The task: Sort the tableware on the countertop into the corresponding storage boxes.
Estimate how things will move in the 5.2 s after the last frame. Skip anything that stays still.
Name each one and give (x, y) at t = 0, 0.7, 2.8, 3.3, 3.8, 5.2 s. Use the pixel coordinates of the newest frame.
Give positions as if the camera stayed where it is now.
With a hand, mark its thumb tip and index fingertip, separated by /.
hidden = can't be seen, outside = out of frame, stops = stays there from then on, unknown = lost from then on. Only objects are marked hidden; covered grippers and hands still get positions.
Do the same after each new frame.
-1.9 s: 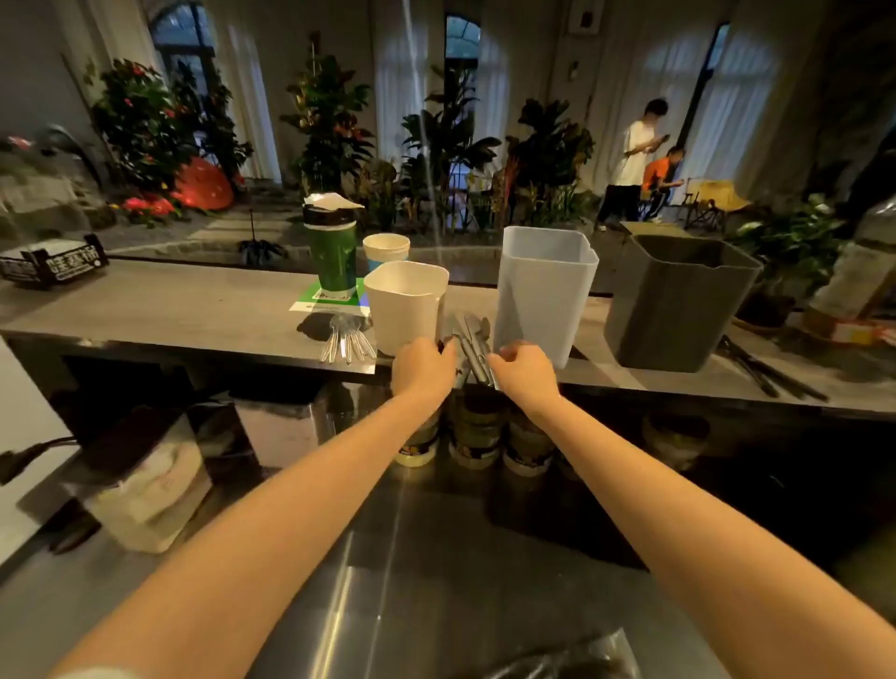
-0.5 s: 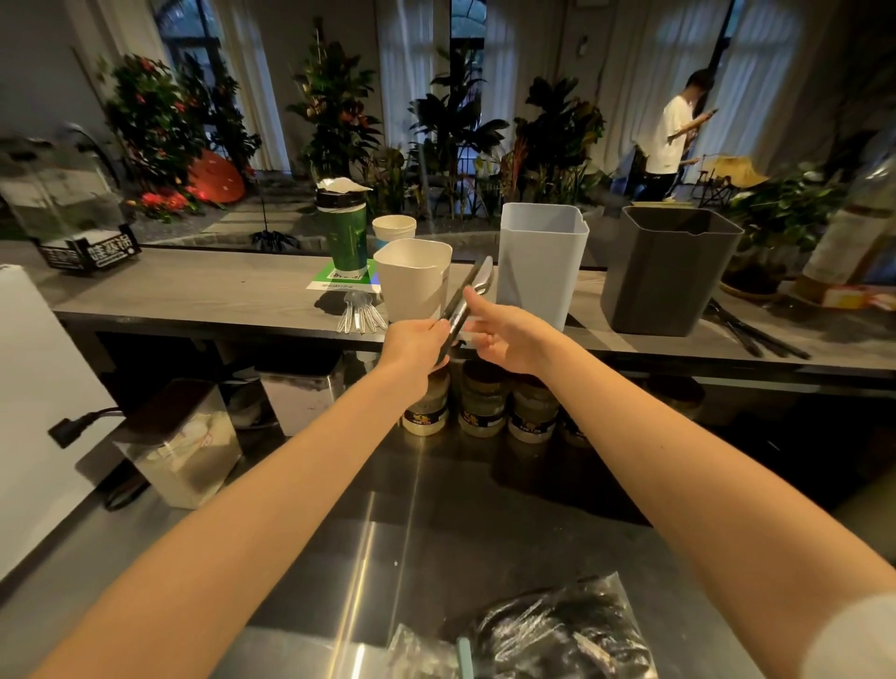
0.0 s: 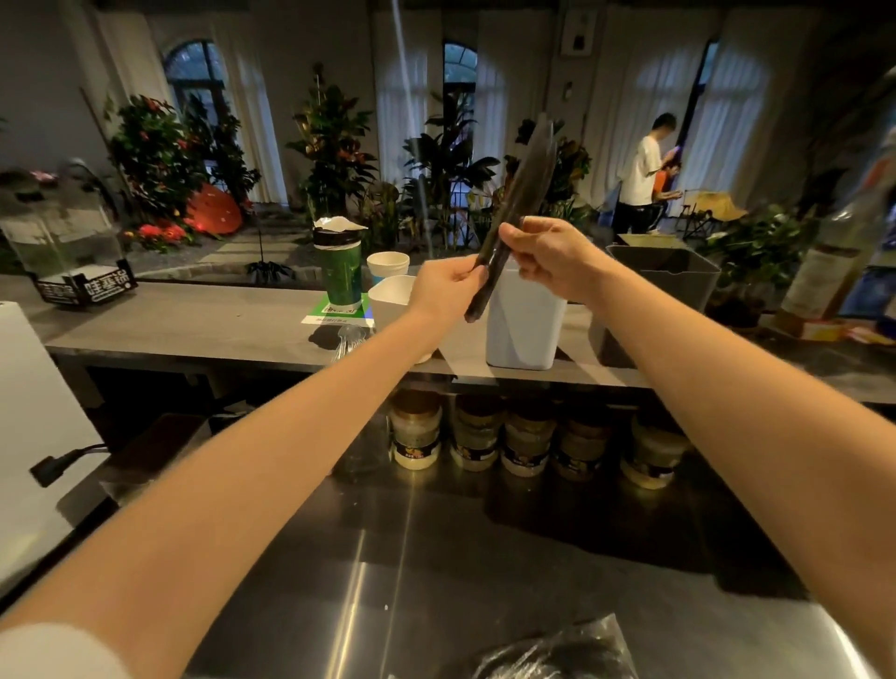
bunch of black plastic knives: (511, 214) (508, 235) hidden hidden hidden hidden
bunch of small clear plastic spoons: (350, 339) hidden (338, 338) (343, 332) (351, 339) (407, 280)
left hand: (480, 269)/(492, 260) (512, 258)/(499, 267) (355, 346)/(348, 346) unknown
right hand: (498, 232)/(494, 242) (522, 250)/(533, 257) unknown

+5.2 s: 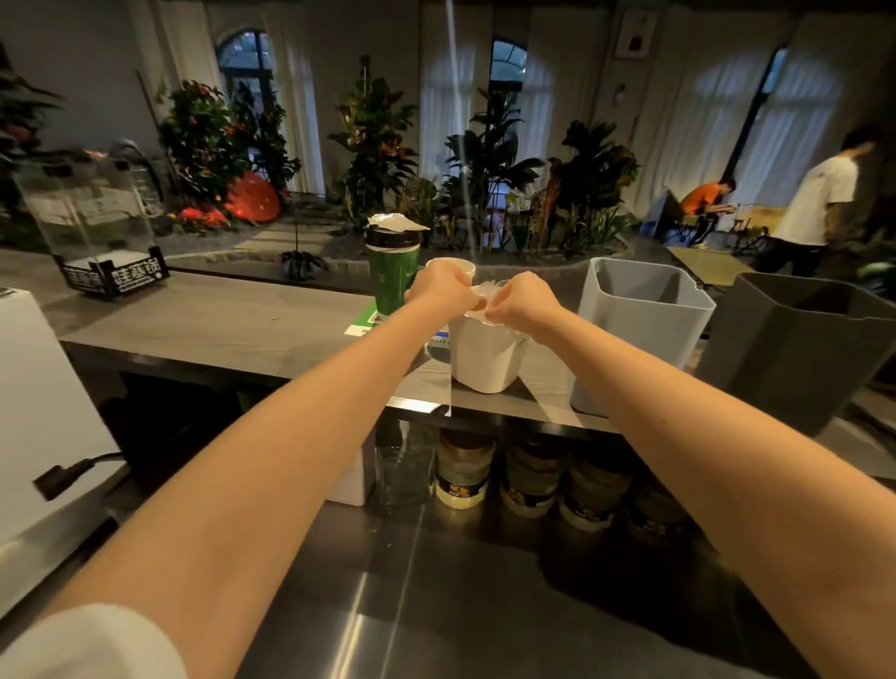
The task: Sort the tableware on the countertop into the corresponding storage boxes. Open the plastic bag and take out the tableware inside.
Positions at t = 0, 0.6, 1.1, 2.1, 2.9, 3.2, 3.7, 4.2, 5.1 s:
bunch of black plastic forks: hidden outside outside outside outside outside (813, 281) hidden hidden
left hand: (483, 299)/(469, 287) (550, 260)/(542, 270) outside outside/(892, 440) outside outside (813, 272)/(764, 270) (840, 258)/(814, 273) outside
right hand: (488, 308)/(492, 307) (575, 273)/(566, 283) outside outside/(870, 428) outside outside (821, 277)/(806, 283) outside/(881, 276) outside

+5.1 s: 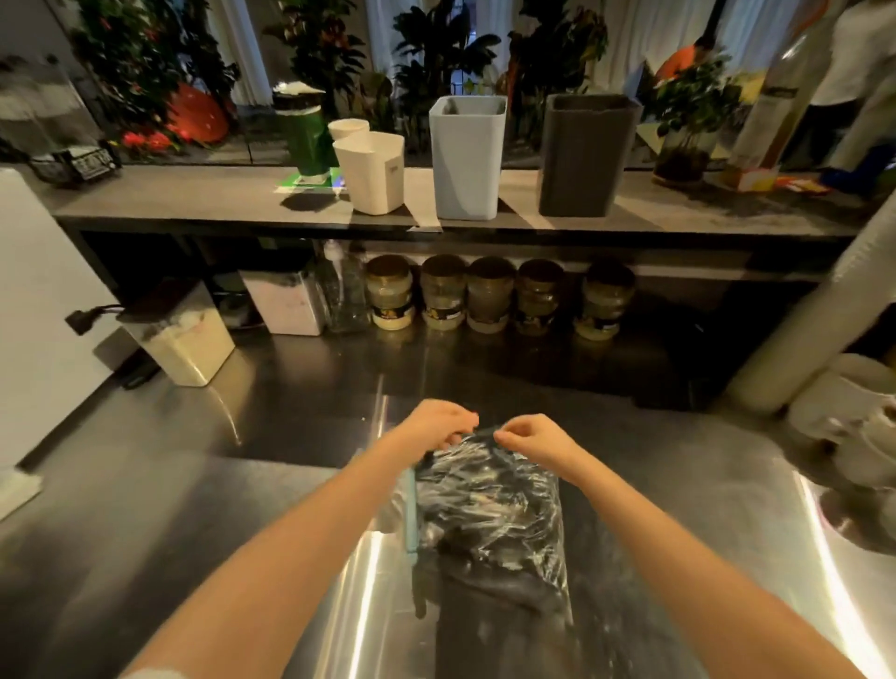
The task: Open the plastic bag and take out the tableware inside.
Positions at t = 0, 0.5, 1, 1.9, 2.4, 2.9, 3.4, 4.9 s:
clear plastic bag of black cutlery: (487, 511) (480, 502) (511, 502) (561, 486) (551, 488) stops
light blue bag sealing clip: (410, 510) (403, 512) (458, 495) (516, 484) (518, 492) (516, 499) (501, 503) (495, 498)
left hand: (474, 423)/(474, 427) (417, 505)/(403, 533) (477, 510)/(474, 507) (531, 492)/(533, 487) (546, 503)/(548, 507) (544, 514)/(543, 514) (539, 534)/(546, 515) (537, 528)/(536, 524)
right hand: (492, 437)/(494, 449) (414, 533)/(439, 477) (491, 513)/(484, 474) (541, 509)/(543, 519) (555, 503)/(546, 519) (551, 516)/(546, 524) (544, 540)/(539, 530) (546, 534)/(541, 543)

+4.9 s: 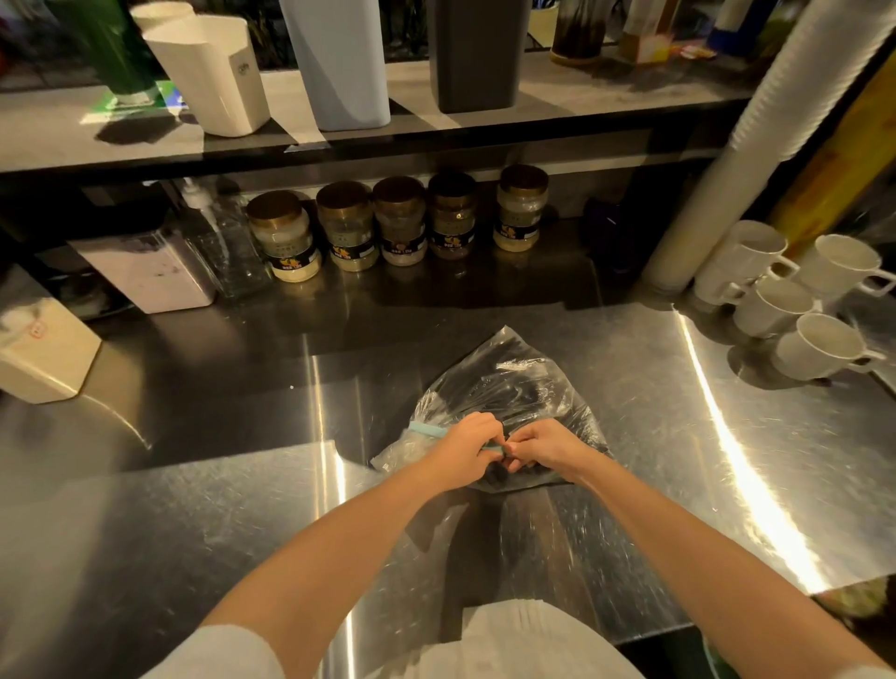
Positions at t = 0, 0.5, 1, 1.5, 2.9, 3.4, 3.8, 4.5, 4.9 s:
clear plastic bag of black cutlery: (504, 410) (502, 409) (508, 412) (491, 419) (491, 417) (524, 420) (526, 430) (526, 433) (534, 420)
light blue bag sealing clip: (459, 438) (457, 435) (448, 425) (328, 430) stops
left hand: (500, 449)/(497, 445) (501, 443)/(499, 444) (465, 386)/(467, 382) (348, 338)/(345, 341) (386, 386)/(370, 417) (447, 415)/(430, 469) (498, 464)/(493, 453) (513, 392)/(557, 399) (488, 436)/(510, 389)
right hand: (509, 452)/(505, 461) (511, 450)/(503, 457) (503, 418)/(501, 433) (440, 413)/(442, 403) (527, 437)/(531, 441) (610, 406)/(607, 408) (575, 436)/(603, 366) (548, 442)/(546, 447) (546, 465)/(554, 401)

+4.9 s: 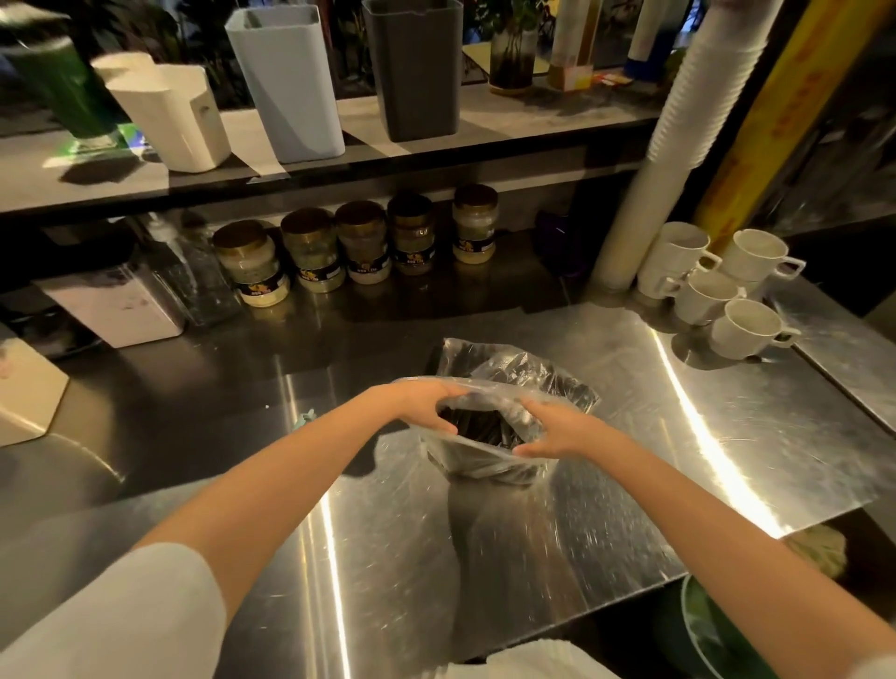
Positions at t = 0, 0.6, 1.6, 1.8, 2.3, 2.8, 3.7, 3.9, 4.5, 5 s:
clear plastic bag of black cutlery: (497, 413) (494, 403) (479, 408) (482, 406) (487, 408) (490, 407) (493, 415) (493, 423) (486, 430) (489, 423)
handful of mixed black plastic cutlery: hidden hidden hidden hidden hidden hidden (472, 437) (471, 437) (463, 437) (445, 425)
left hand: (456, 431)/(474, 387) (450, 456)/(472, 366) (464, 428)/(474, 408) (453, 460)/(475, 402) (472, 414)/(452, 398) (494, 424)/(462, 426) (489, 434)/(485, 434) (485, 426)/(487, 422) (471, 443)/(477, 445) (436, 445)/(437, 457)
right hand: (511, 452)/(515, 394) (501, 468)/(508, 380) (512, 376)/(502, 371) (537, 344)/(524, 362) (499, 404)/(501, 414) (496, 407)/(495, 415) (494, 396)/(492, 410) (484, 401)/(483, 401) (484, 376)/(482, 386) (483, 337)/(496, 359)

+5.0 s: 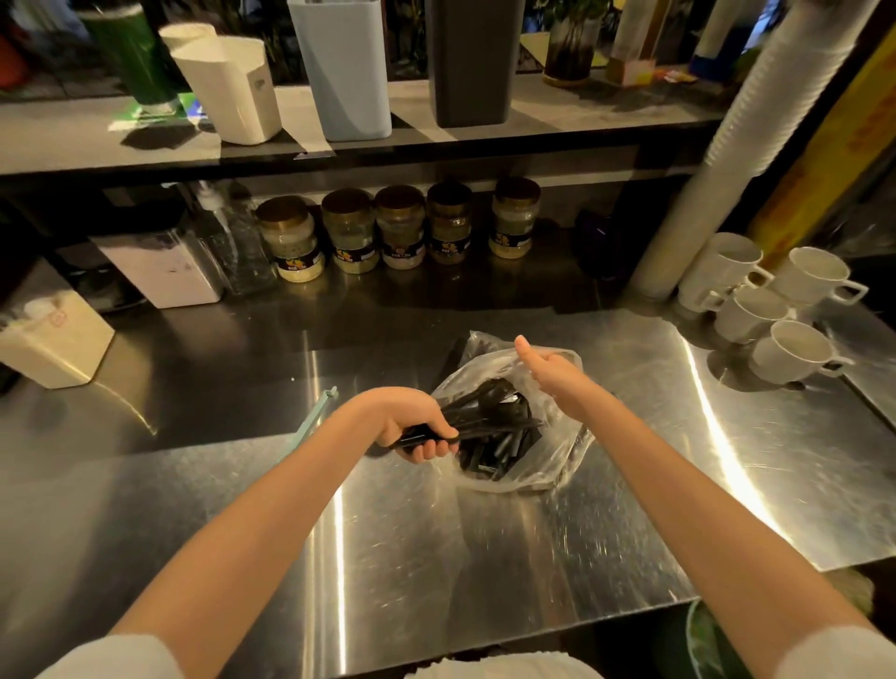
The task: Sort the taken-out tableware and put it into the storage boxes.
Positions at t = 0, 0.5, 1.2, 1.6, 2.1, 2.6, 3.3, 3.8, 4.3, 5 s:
clear plastic bag of black cutlery: (510, 420) (496, 437) stops
handful of mixed black plastic cutlery: (465, 417) (471, 365) (509, 296) (477, 290) (431, 308) (433, 320) (438, 319) (430, 315) (425, 314) (422, 312)
left hand: (454, 436)/(453, 448) (448, 396)/(455, 405) (508, 341)/(510, 348) (456, 307)/(467, 339) (419, 274)/(431, 293) (393, 269)/(408, 274) (446, 297)/(432, 298) (438, 277)/(420, 284) (426, 288)/(412, 282) (424, 283)/(416, 286)
right hand: (512, 333)/(523, 357) (521, 329)/(509, 358) (475, 304)/(459, 299) (446, 306)/(432, 301) (412, 326)/(390, 325) (418, 318)/(395, 321) (440, 308)/(424, 323) (427, 316)/(417, 327) (423, 318)/(413, 331) (427, 315)/(408, 326)

